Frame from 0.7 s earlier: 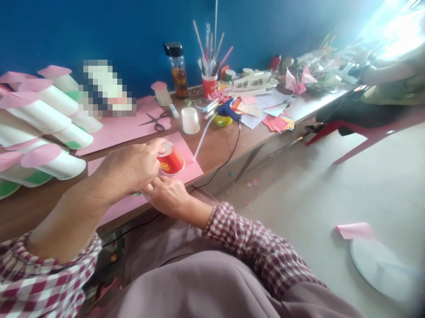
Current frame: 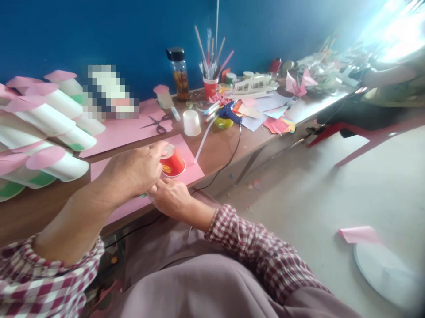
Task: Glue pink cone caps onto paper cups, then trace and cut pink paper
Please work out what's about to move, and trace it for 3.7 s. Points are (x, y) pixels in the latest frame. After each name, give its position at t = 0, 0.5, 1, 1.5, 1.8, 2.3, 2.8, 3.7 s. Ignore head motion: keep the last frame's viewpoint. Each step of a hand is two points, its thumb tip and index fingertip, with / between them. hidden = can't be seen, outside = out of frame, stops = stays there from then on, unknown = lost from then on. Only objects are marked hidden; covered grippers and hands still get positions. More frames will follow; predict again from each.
red paper cup: (173, 162) (172, 162) (172, 162) (174, 162) (173, 161) (138, 140) (174, 109) (194, 99)
white marker pen: (147, 193) (169, 187) (193, 160) (203, 144) (212, 151) (204, 132) (223, 126) (227, 125)
left hand: (157, 164)/(166, 148) (159, 159)/(168, 147) (161, 158)/(167, 146) (163, 160)/(168, 151) (162, 159)/(164, 155) (123, 144)/(124, 140) (161, 100)/(162, 99) (183, 95)/(188, 93)
right hand: (150, 190)/(149, 188) (171, 192)/(170, 189) (193, 160)/(190, 162) (201, 144)/(199, 144) (211, 153)/(209, 151) (212, 141)/(210, 139) (229, 131)/(225, 128) (232, 127)/(229, 128)

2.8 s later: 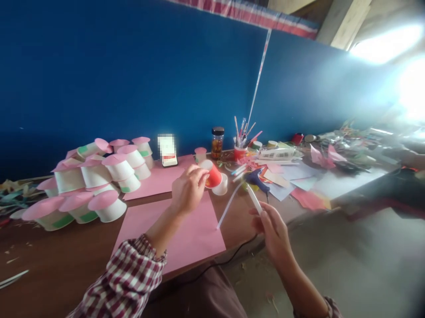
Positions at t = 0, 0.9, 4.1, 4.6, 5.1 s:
red paper cup: (212, 175) (227, 163) (220, 168) stops
left hand: (207, 174)/(207, 172) (221, 163)/(224, 161) unknown
right hand: (262, 211)/(258, 204) (265, 206)/(260, 201) (217, 157)/(215, 156) (218, 148)/(217, 147) (181, 200)/(183, 200)

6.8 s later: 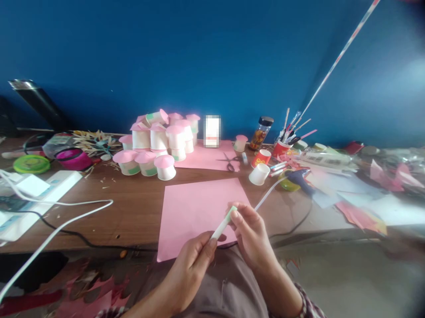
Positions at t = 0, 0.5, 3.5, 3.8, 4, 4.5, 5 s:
white marker pen: (221, 228) (220, 230) hidden hidden hidden hidden (281, 209)
light green marker cap: (231, 213) (231, 217) hidden hidden hidden hidden (275, 195)
black-handled scissors: (229, 162) (229, 162) (229, 161) (229, 162) (229, 162) (231, 161) (219, 219)
right hand: (233, 212)/(230, 207) (230, 216)/(229, 217) (229, 165)/(232, 163) (230, 166)/(232, 163) (230, 164)/(232, 161) (232, 158)/(229, 164) (228, 227)/(214, 225)

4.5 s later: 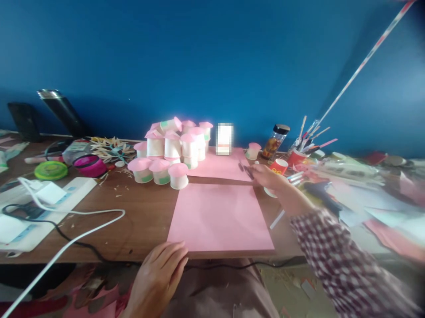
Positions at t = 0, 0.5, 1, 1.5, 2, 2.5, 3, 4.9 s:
black-handled scissors: (246, 170) (242, 242) (238, 279) (241, 283) (243, 287) (233, 292) (238, 300) outside
pink paper sheet: (218, 216) (218, 216) (218, 216) (218, 216) (218, 216) (218, 216) (222, 221) (220, 232)
left hand: (182, 259)/(189, 250) (217, 253)/(221, 234) (233, 281)/(232, 270) (228, 289)/(230, 288) (224, 286)/(224, 281) (175, 254)/(173, 238) (175, 270)/(168, 272) (200, 273)/(196, 274)
right hand: (249, 169)/(245, 175) (257, 254)/(239, 248) (244, 300)/(234, 275) outside/(229, 285) (242, 316)/(229, 277) outside/(221, 284) outside/(225, 298) outside

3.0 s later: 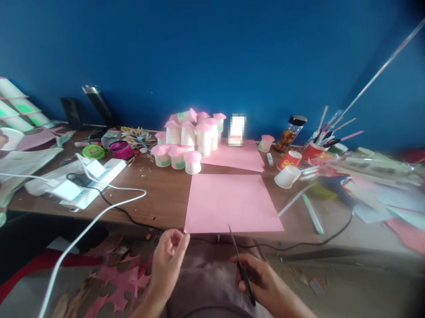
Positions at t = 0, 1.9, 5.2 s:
black-handled scissors: (240, 265) (240, 279) hidden
pink paper sheet: (230, 202) (228, 212) (227, 219)
left hand: (189, 234)/(182, 235) (209, 239)/(205, 241) (224, 252)/(223, 256)
right hand: (238, 284)/(229, 263) (240, 298)/(233, 288) unknown

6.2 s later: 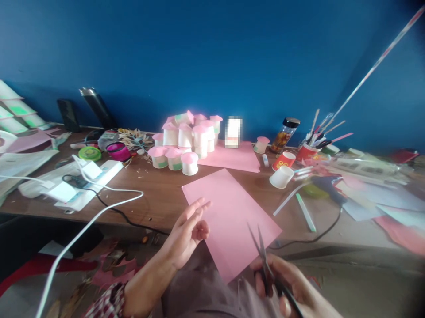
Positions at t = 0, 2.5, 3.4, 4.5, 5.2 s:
black-handled scissors: (265, 261) hidden (269, 287) (267, 281) (266, 278)
left hand: (203, 209)/(205, 200) (225, 251)/(227, 248) (222, 249)/(223, 249) (224, 248)/(226, 246) (231, 263)/(233, 260)

